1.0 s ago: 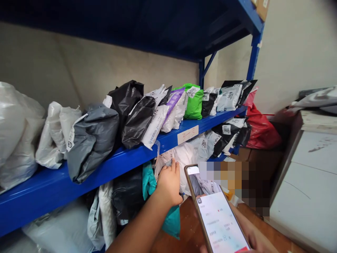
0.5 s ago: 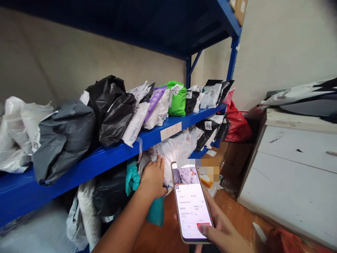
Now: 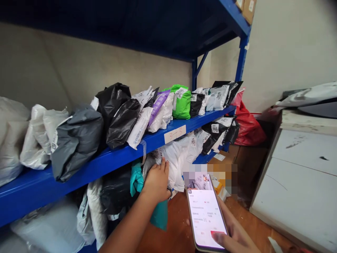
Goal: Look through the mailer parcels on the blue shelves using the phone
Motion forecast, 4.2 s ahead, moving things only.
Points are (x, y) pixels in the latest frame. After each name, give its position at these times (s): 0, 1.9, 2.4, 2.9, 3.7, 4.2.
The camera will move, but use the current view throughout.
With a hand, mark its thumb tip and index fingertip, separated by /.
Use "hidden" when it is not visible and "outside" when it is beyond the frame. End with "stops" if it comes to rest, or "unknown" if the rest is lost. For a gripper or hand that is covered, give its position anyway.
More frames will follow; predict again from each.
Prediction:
smartphone: (206, 211) hidden hidden hidden (167, 221) (171, 218)
pinkish-silver mailer parcel: (151, 162) (165, 166) stops
teal mailer parcel: (138, 183) (138, 183) (151, 202) (144, 200) stops
left hand: (169, 191)/(168, 162) (164, 177)/(166, 160) (154, 170)/(164, 158) (163, 177)/(164, 154) (161, 176)/(164, 154) (161, 174)/(164, 154)

